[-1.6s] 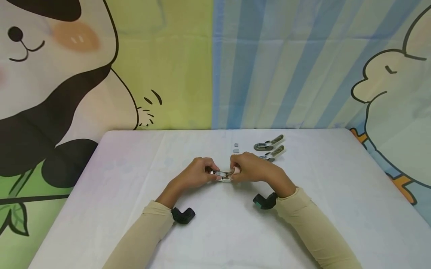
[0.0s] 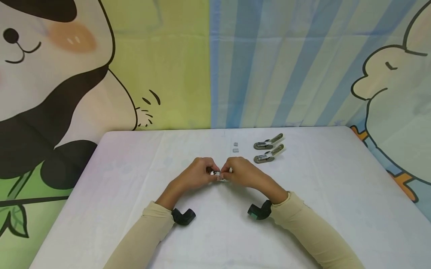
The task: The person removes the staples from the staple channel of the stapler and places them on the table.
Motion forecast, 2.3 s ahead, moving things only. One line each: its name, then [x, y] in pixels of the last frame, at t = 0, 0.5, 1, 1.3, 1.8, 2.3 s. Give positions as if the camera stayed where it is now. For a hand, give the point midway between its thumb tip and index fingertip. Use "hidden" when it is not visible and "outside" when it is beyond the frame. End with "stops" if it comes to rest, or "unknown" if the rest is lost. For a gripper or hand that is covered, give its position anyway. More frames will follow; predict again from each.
small strip of silver staples: hidden hidden hidden [223, 171] [238, 157] [233, 158]
right hand: [220, 176] [218, 176] [218, 175] [224, 170] [238, 157] [232, 156]

